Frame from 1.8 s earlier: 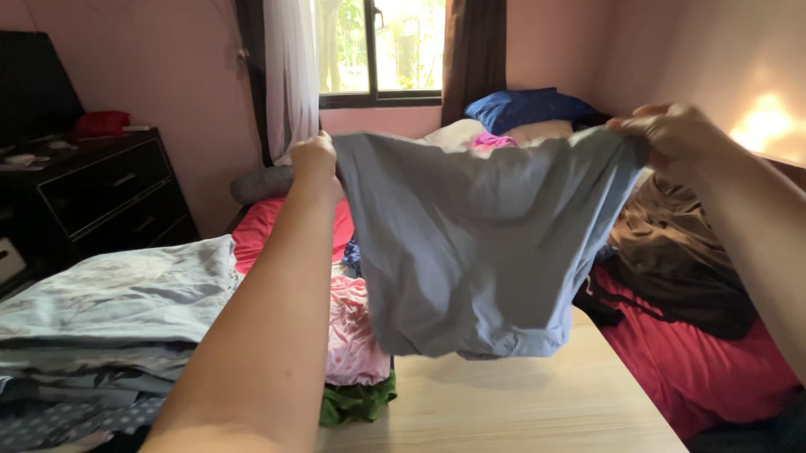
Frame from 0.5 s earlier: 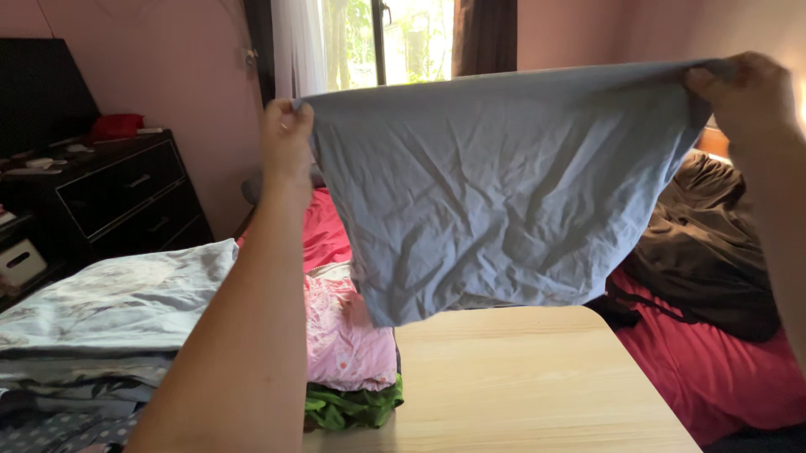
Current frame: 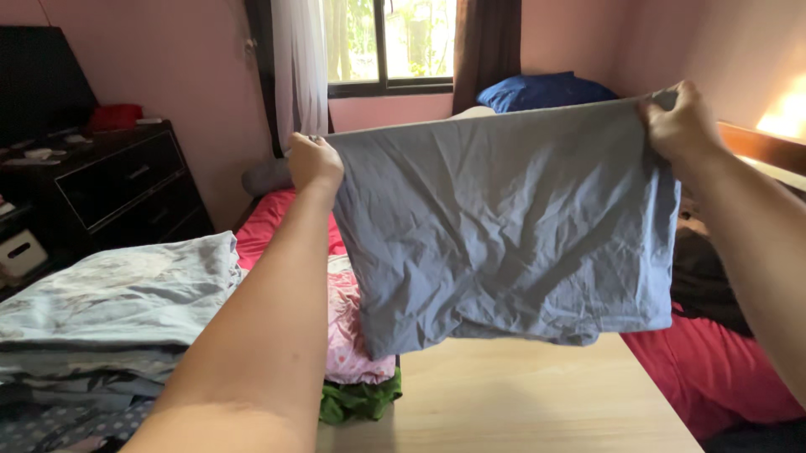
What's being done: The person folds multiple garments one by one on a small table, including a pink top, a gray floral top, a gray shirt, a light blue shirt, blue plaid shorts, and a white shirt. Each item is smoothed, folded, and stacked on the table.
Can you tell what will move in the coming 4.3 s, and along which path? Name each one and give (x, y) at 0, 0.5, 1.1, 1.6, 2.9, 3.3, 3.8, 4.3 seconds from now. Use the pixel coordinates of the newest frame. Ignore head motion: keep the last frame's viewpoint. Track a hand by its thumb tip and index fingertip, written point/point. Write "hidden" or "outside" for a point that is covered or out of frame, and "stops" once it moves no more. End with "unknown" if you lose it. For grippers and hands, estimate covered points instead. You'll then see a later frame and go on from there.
gray shirt: (504, 226) (506, 226) (493, 225) (454, 240) (549, 304) (498, 274) (496, 357) (463, 345)
left hand: (316, 141)/(309, 147) (471, 65)/(439, 78) (448, 74)/(447, 72) (425, 116)/(427, 112) (515, 164)/(512, 136) (453, 123)/(446, 115) (406, 257)/(403, 264) (401, 252)/(405, 248)
right hand: (639, 103)/(661, 99) (508, 70)/(511, 74) (506, 116)/(527, 103) (529, 210)/(536, 198) (523, 160)/(535, 128) (581, 302)/(573, 309) (625, 282)/(577, 308) (564, 376)/(551, 362)

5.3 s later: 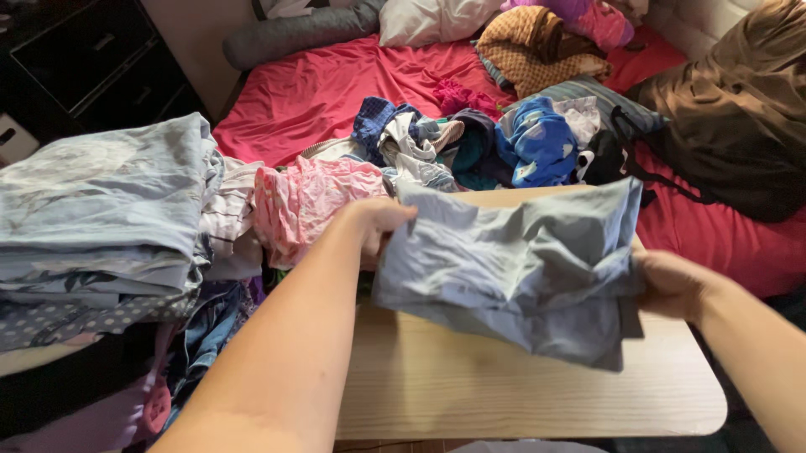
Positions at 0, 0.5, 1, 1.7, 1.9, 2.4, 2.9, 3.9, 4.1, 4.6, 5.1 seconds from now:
gray shirt: (516, 271) (494, 237) (418, 158) (353, 229) (300, 196) stops
light blue pants: (416, 170) (416, 170) (416, 170) (416, 170) (416, 170) (416, 170) (416, 170) (400, 145) (418, 119) (508, 40) (510, 236)
left hand: (415, 211)/(414, 234) (518, 143)/(519, 186) (357, 85)/(368, 110) (325, 184)/(295, 140) (322, 200)/(305, 172) (381, 177)/(366, 145) (438, 178)/(438, 167) (435, 170)/(439, 181) (421, 140)/(437, 139) (487, 28)/(528, 26) (464, 169)/(521, 179)
right hand: (601, 260)/(588, 257) (492, 195)/(477, 198) (470, 124)/(433, 143) (343, 215)/(344, 176) (341, 228)/(342, 193) (391, 176)/(393, 161) (446, 178)/(445, 181) (435, 148)/(439, 145) (447, 123)/(454, 125) outside (660, 177)/(638, 177)

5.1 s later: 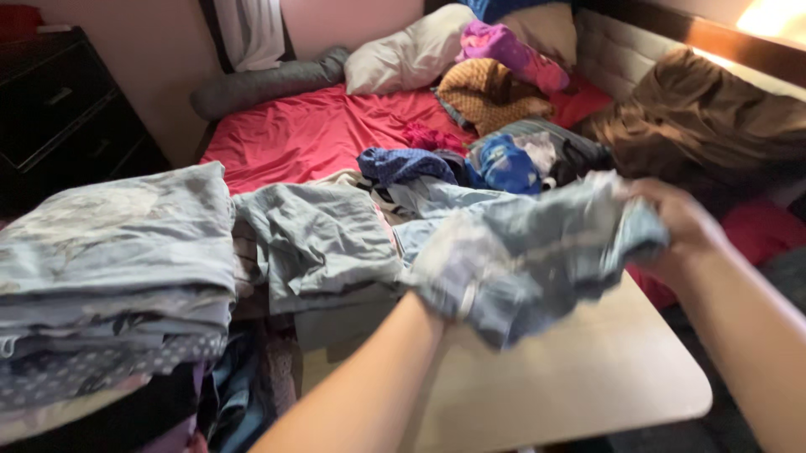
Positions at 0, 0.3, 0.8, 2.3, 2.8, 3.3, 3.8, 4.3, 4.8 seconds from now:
light blue pants: (523, 252) (511, 322) (609, 311) (753, 152) (732, 55) (649, 224) (580, 148) (578, 183) (553, 118)
left hand: (470, 196)/(522, 201) (456, 329)/(506, 340) (539, 278)/(485, 260) (632, 92)/(617, 85) (574, 7)/(575, 20) (469, 101)/(541, 151) outside/(498, 15) outside outside
right hand: (629, 191)/(612, 192) (602, 339)/(598, 334) (612, 278)/(619, 229) (631, 106)/(616, 87) outside (610, 112)/(537, 154) (575, 49)/(553, 57) outside outside

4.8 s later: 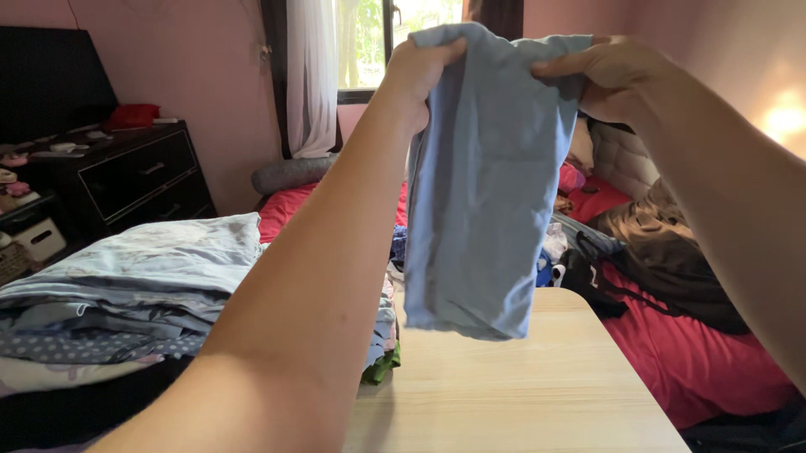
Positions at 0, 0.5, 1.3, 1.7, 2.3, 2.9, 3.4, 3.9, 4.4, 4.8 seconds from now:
light blue pants: (485, 182) (496, 225) (521, 263) (494, 349) (491, 208) (498, 401) (492, 419) (482, 346) (413, 243) (346, 288)
left hand: (464, 39)/(468, 37) (451, 92)/(421, 92) (461, 93)/(462, 95) (444, 244)/(448, 244) (458, 143)/(453, 127) (466, 401)/(447, 371) (469, 395)/(423, 363) (461, 323)/(445, 315) (390, 212)/(362, 196) (319, 246)/(309, 237)
right hand: (541, 64)/(535, 49) (532, 89)/(537, 80) (554, 109)/(550, 85) (508, 249)/(506, 230) (525, 160)/(517, 145) (530, 378)/(512, 397) (489, 375)/(491, 375) (486, 311)/(482, 336) (425, 209)/(417, 226) (347, 266)/(361, 275)

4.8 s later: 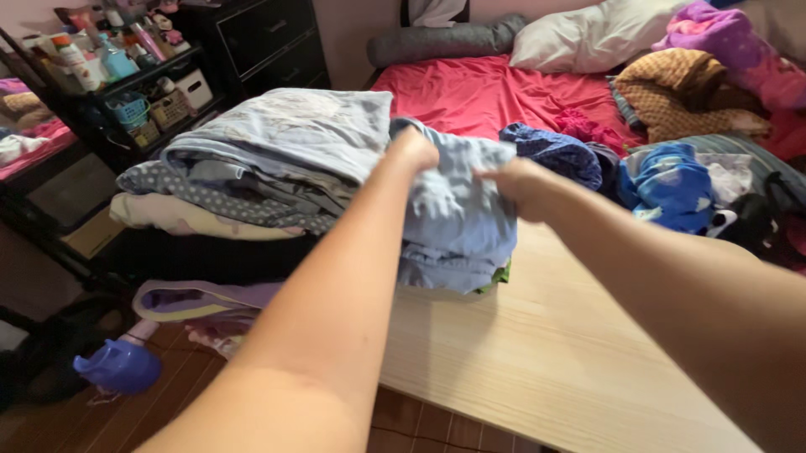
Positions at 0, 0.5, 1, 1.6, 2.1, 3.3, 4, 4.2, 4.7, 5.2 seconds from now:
light blue pants: (456, 195) (448, 188) (416, 168) stops
blue plaid shorts: (554, 154) (554, 154) (554, 154) (554, 154) (554, 154) (654, 121) (727, 201) (715, 207) (700, 235) (745, 198)
left hand: (436, 144)/(426, 132) (414, 134)/(390, 130) (516, 144)/(500, 99) (588, 186)/(580, 174) (566, 188)/(550, 186) (635, 102)/(614, 40) (601, 166)/(595, 151) (601, 145)/(620, 137) (596, 204)/(592, 182) (627, 125)/(633, 118)
right hand: (468, 171)/(478, 184) (463, 186)/(487, 168) (520, 149)/(522, 155) (577, 187)/(580, 184) (552, 189)/(551, 184) (756, 56)/(756, 36) outside outside outside outside

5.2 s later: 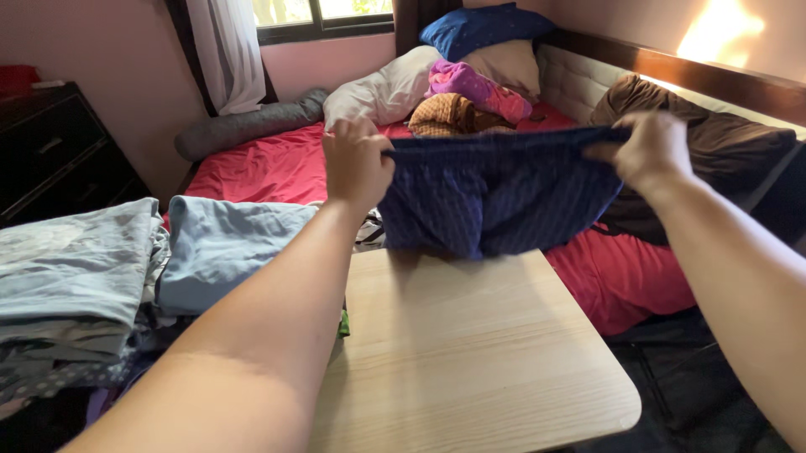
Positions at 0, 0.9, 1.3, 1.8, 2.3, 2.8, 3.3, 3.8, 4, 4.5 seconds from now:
blue plaid shorts: (494, 191) (450, 209) (466, 260) (475, 247) (511, 231) (461, 217) (443, 191) (453, 134) (460, 187) (478, 323)
left hand: (387, 160)/(389, 154) (398, 132)/(306, 142) (401, 200)/(368, 134) (423, 194)/(470, 116) (440, 141)/(440, 140) (433, 134)/(392, 123) (387, 101)/(357, 55) (396, 38)/outside (412, 163)/(416, 139) (433, 342)/(438, 342)
right hand: (585, 158)/(613, 132) (519, 178)/(497, 162) (496, 210)/(473, 218) (493, 116)/(469, 121) (520, 81)/(500, 67) (485, 85)/(476, 75) (476, 57)/(482, 26) (503, 22)/outside (521, 133)/(499, 112) (532, 305)/(520, 305)

